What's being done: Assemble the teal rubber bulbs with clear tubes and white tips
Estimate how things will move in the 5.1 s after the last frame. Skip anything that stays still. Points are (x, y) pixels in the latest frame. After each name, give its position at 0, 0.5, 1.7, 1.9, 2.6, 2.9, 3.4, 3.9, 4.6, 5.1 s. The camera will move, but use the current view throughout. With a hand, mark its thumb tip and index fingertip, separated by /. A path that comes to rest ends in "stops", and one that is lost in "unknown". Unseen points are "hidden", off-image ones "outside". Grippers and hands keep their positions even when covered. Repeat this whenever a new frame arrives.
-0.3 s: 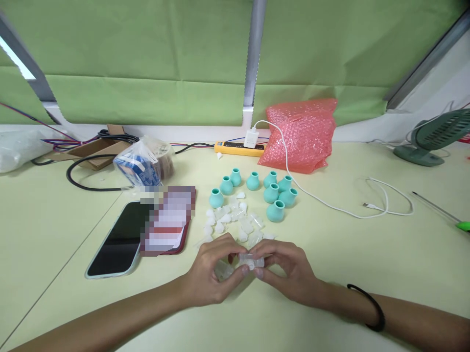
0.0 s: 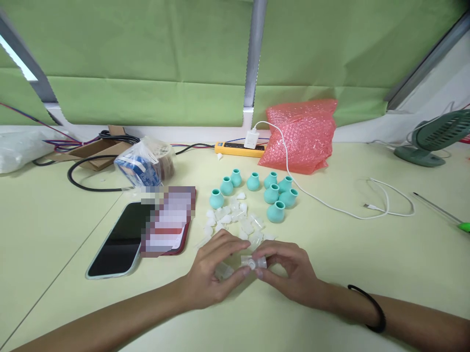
clear plastic tube: (253, 262) (257, 263) (259, 261) (265, 264) (259, 260) (254, 261) (253, 264) (253, 265) (251, 263) (254, 260)
left hand: (250, 270)/(257, 253) (244, 265)/(256, 265) (246, 251)/(247, 263) (245, 247)/(247, 259) (247, 247)/(249, 257) (249, 251)/(248, 255) (249, 255)/(251, 253) stops
right hand: (256, 272)/(253, 264) (254, 272)/(254, 262) (260, 267)/(256, 260) (261, 265)/(252, 257) (253, 262)/(249, 259) (252, 255)/(247, 258) (252, 257)/(247, 261) (254, 258)/(251, 261) (251, 260)/(244, 256) (250, 264)/(245, 256)

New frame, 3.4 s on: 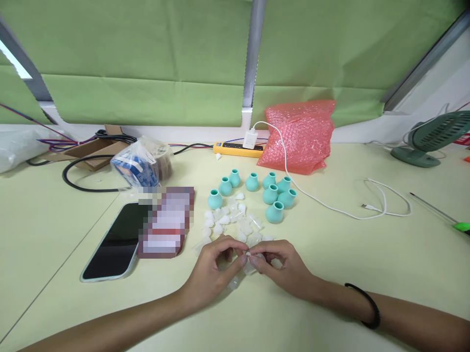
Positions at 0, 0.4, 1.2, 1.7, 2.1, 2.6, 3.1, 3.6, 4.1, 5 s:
clear plastic tube: (251, 266) (251, 267) (249, 265) (253, 261) (251, 255) (255, 255) (254, 257) (255, 255) (250, 260) (249, 262)
left hand: (247, 257)/(250, 255) (249, 256)/(248, 261) (247, 261)/(248, 255) (246, 259)/(248, 258) (242, 252)/(239, 246) (242, 256)/(246, 256) (244, 253)/(246, 256) (241, 258)/(254, 252) (247, 266)/(254, 255) (248, 269)/(251, 261)
right hand: (251, 259)/(245, 263) (252, 260)/(250, 263) (250, 261)/(243, 258) (249, 266)/(244, 258) (251, 263)/(254, 255) (251, 265)/(255, 256) (250, 268)/(255, 259) (250, 263)/(257, 259) (252, 260)/(260, 262) (252, 256)/(263, 263)

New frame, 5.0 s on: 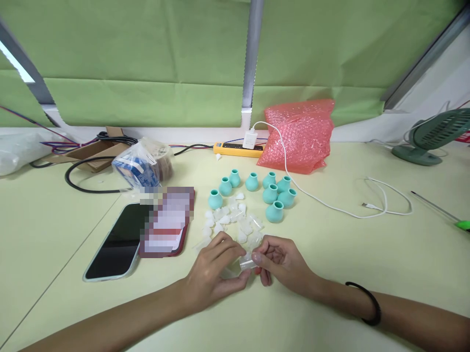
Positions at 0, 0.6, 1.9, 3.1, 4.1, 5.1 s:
clear plastic tube: (249, 261) (248, 263) (250, 263) (240, 254) (243, 255) (246, 270)
teal rubber bulb: (275, 212) (275, 212) (275, 212) (276, 211) (278, 238) (273, 271)
left hand: (248, 268)/(251, 259) (248, 268)/(254, 258) (255, 276)/(256, 257) (237, 263)/(246, 253) (251, 275)/(242, 255) (250, 281)/(254, 269)
right hand: (252, 255)/(263, 261) (250, 260)/(262, 264) (256, 274)/(255, 262) (275, 214)/(274, 200) (277, 251)/(265, 234) (268, 283)/(262, 277)

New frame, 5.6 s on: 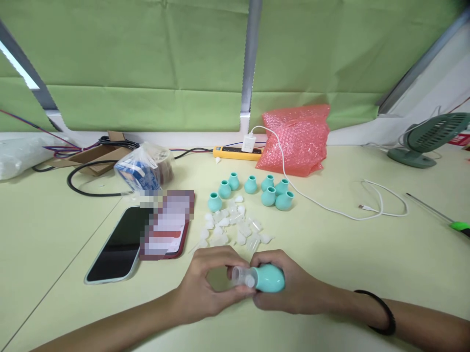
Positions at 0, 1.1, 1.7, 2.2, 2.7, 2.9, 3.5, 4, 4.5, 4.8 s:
clear plastic tube: (245, 277) (250, 268) (252, 280) (248, 286) (249, 301) (287, 264) (318, 194) stops
teal rubber bulb: (269, 279) (230, 281) (234, 288) (230, 295) (231, 307) (277, 281) (313, 203) stops
white nozzle tip: (266, 239) (263, 258) (266, 274) (263, 278) (266, 293) (294, 247) (323, 185) (325, 186) stops
clear plastic tube: (253, 243) (253, 243) (253, 243) (253, 243) (253, 243) (253, 243) (253, 243) (253, 243) (254, 253) (249, 258)
left hand: (254, 291)/(254, 272) (248, 281)/(254, 259) (250, 290)/(262, 274) (246, 298)/(259, 273) (248, 319)/(260, 287) (238, 306)/(253, 270) (230, 254)/(233, 244) (231, 248)/(232, 243) (232, 243)/(231, 243) (232, 243)/(232, 246)
right hand: (258, 307)/(255, 283) (266, 269)/(259, 260) (269, 286)/(268, 288) (264, 299)/(253, 282) (265, 310)/(263, 283) (285, 260)/(291, 257) (318, 184)/(331, 193) (296, 202)/(300, 191) (257, 261)/(252, 246) (258, 268)/(248, 254)

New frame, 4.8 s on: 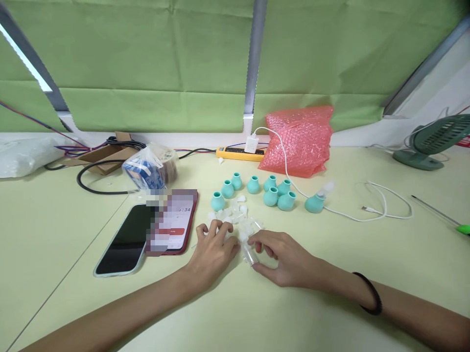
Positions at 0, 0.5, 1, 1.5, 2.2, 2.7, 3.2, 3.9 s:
clear plastic tube: (250, 254) (250, 259) (250, 260) (250, 265) (256, 268) (251, 269) (247, 263) (245, 272)
left hand: (234, 240)/(234, 244) (243, 258)/(246, 256) (245, 256)/(249, 259) (246, 259)/(249, 264) (246, 276)/(251, 263) (248, 276)/(254, 267) (250, 270)/(253, 258) (253, 276)/(245, 268)
right hand: (259, 264)/(249, 251) (253, 261)/(254, 258) (249, 259)/(255, 260) (250, 265)/(255, 267) (261, 265)/(266, 269) (258, 266)/(264, 268) (252, 267)/(254, 266) (275, 216)/(271, 206)

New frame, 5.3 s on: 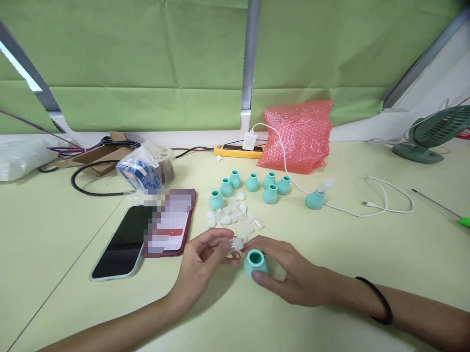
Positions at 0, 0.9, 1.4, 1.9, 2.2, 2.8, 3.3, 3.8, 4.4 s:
clear plastic tube: (235, 245) (241, 262) (241, 271) (239, 259) (230, 255) (236, 260) (235, 262) (234, 261) (243, 274)
teal rubber bulb: (256, 265) (267, 266) (268, 273) (258, 277) (233, 286) (218, 276) (216, 277) (215, 275) (223, 286)
white nozzle tip: (243, 208) (243, 208) (243, 208) (243, 208) (243, 208) (242, 208) (247, 200) (244, 252) (254, 269)
left hand: (233, 241)/(233, 237) (248, 263)/(255, 250) (252, 277)/(261, 263) (246, 266)/(249, 262) (231, 253)/(243, 252) (239, 268)/(234, 267) (239, 270)/(239, 264) (238, 267)/(239, 258) (247, 282)/(250, 283)
right hand: (256, 276)/(244, 262) (269, 261)/(256, 260) (254, 294)/(252, 273) (255, 291)/(245, 267) (257, 229)/(248, 219) (248, 212)/(240, 206) (251, 206)/(253, 209) (247, 265)/(245, 259) (264, 269)/(277, 278)

